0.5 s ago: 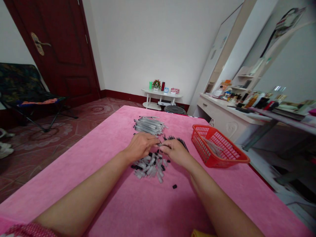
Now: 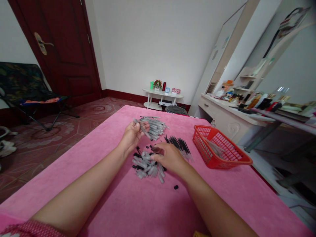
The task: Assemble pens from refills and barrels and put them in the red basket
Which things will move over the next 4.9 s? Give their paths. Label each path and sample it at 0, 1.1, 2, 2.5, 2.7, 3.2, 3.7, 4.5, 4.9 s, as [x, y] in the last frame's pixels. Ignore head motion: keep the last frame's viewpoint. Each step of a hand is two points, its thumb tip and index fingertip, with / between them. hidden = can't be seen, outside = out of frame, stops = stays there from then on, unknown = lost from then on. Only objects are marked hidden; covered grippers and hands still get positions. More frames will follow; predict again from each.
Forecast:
translucent pen barrel: [145, 131] [151, 135] [150, 136] [150, 136] [151, 137] [151, 137] [148, 135] [135, 134] [137, 135]
left hand: [142, 122]/[141, 122] [149, 127]/[146, 129] [149, 128]/[146, 129] [150, 129]/[146, 130] [151, 130]/[147, 132] [150, 129]/[147, 132] [145, 127]/[144, 130] [136, 125]/[135, 129] [136, 153]/[142, 148]
right hand: [152, 156]/[152, 152] [161, 143]/[160, 147] [160, 143]/[160, 148] [159, 147]/[160, 149] [161, 149]/[163, 149] [161, 142]/[159, 150] [161, 148]/[163, 149] [179, 150]/[182, 154] [170, 149]/[173, 153]

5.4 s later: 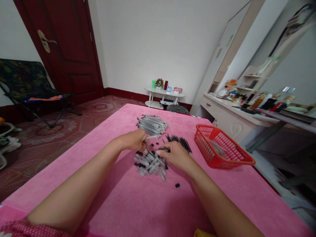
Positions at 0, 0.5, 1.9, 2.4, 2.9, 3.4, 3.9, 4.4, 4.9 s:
translucent pen barrel: [150, 138] [146, 122] hidden hidden hidden hidden hidden hidden hidden
small black pen end cap: [177, 185] [177, 185] [177, 185] [177, 185] [177, 185] [177, 185] [177, 185] [167, 172] hidden
heap of clear and black pen caps: [151, 164] [151, 164] [150, 158] [149, 156] [151, 156] [148, 153] [137, 151] [140, 151] [140, 151]
left hand: [145, 153]/[150, 153] [155, 121]/[161, 130] [160, 162]/[166, 157] [154, 160]/[161, 160] [154, 159]/[161, 159] [148, 146]/[151, 143] [128, 130]/[137, 134] [128, 135]/[133, 138] [125, 133]/[130, 132]
right hand: [158, 153]/[159, 156] [180, 144]/[182, 149] [169, 152]/[165, 152] [166, 150]/[162, 147] [169, 152]/[167, 146] [160, 155]/[161, 143] [154, 156]/[151, 143] [170, 175]/[166, 177] [159, 144]/[157, 142]

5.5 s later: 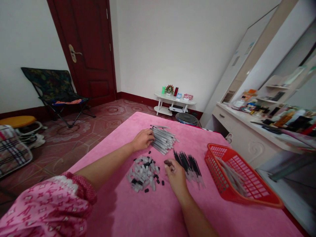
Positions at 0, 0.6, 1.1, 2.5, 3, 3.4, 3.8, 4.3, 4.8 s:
translucent pen barrel: hidden [152, 144] [164, 163] [157, 154] [157, 154] [156, 155] [156, 155] [154, 153] [159, 156]
left hand: [152, 141]/[155, 141] [152, 146]/[154, 145] [161, 163]/[164, 160] [155, 147]/[153, 145] [155, 148]/[152, 147] [155, 148]/[152, 147] [155, 149]/[152, 148] [152, 146]/[150, 146] [163, 154]/[159, 148]
right hand: [166, 166]/[164, 163] [167, 166]/[165, 162] [166, 165]/[165, 172] [169, 163]/[164, 173] [166, 165]/[165, 173] [165, 169]/[167, 168] [165, 167]/[167, 168] [167, 169]/[168, 168] [161, 172]/[161, 174]

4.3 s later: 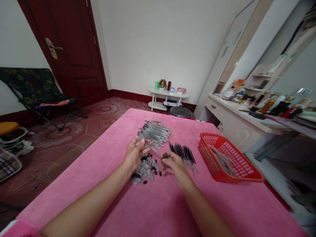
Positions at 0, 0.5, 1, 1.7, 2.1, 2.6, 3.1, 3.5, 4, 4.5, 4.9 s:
translucent pen barrel: [149, 147] [154, 148] [137, 133] [129, 129] [149, 143] [179, 139] hidden hidden hidden hidden hidden
translucent pen barrel: hidden hidden hidden hidden hidden hidden hidden hidden [150, 151] [160, 155] [159, 158]
left hand: [147, 140]/[145, 140] [158, 146]/[153, 141] [139, 128]/[135, 128] [129, 124]/[127, 126] [148, 136]/[146, 137] [157, 146]/[158, 144] [154, 150]/[150, 158] [143, 144]/[148, 141] [142, 149]/[145, 148] [158, 153]/[160, 152] [153, 156]/[152, 160]
right hand: [163, 160]/[163, 159] [157, 163]/[158, 165] [161, 160]/[161, 163] [178, 166]/[180, 172] [184, 160]/[186, 163] [183, 152]/[184, 158] [205, 147]/[207, 148] [163, 169]/[160, 164] [165, 166]/[161, 164] [165, 157]/[164, 167] [166, 160]/[168, 168]

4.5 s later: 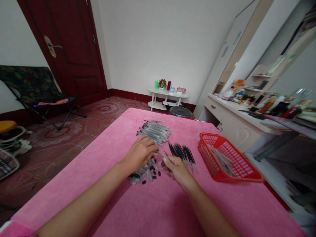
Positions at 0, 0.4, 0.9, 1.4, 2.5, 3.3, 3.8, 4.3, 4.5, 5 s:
translucent pen barrel: [159, 155] [158, 158] [149, 145] [154, 150] [154, 150] [154, 150] [152, 149] [153, 151] [135, 135] [158, 151]
black pen refill: hidden hidden hidden hidden hidden hidden hidden hidden [157, 160] [173, 159]
left hand: [157, 153]/[159, 151] [152, 156]/[150, 160] [148, 140]/[146, 138] [152, 145]/[150, 143] [154, 145]/[150, 143] [153, 145]/[150, 144] [152, 144]/[149, 143] [153, 142]/[151, 141] [136, 131]/[134, 132] [157, 147]/[157, 146]
right hand: [164, 157]/[163, 167] [165, 160]/[166, 168] [157, 164]/[157, 163] [162, 158]/[161, 166] [161, 161]/[162, 161] [163, 157]/[160, 162] [167, 162]/[167, 162] [159, 165]/[160, 169] [171, 173]/[172, 179] [169, 162]/[169, 167]

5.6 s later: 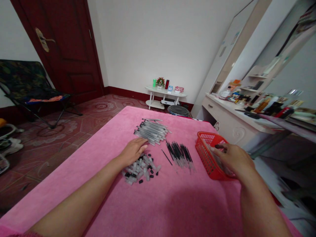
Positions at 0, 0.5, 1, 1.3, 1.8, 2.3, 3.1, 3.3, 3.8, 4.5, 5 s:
translucent pen barrel: hidden [145, 147] [153, 153] [159, 157] [157, 158] [151, 146] [152, 148] [152, 149] [151, 148] [149, 147] [148, 149]
left hand: [147, 146]/[151, 141] [144, 148]/[149, 145] [150, 152]/[154, 151] [156, 156]/[160, 155] [148, 157]/[149, 159] [147, 139]/[145, 138] [148, 141]/[145, 141] [148, 141]/[146, 140] [147, 140]/[145, 140] [146, 140]/[144, 140] [146, 138]/[145, 139]
right hand: [210, 146]/[216, 147] [165, 166]/[162, 163] [162, 161]/[161, 155] [162, 156]/[162, 167] [162, 162]/[166, 171] [157, 162]/[156, 161] [159, 160]/[162, 162] [163, 156]/[160, 164] [160, 160]/[161, 157] [161, 163]/[163, 163] [158, 163]/[158, 169]

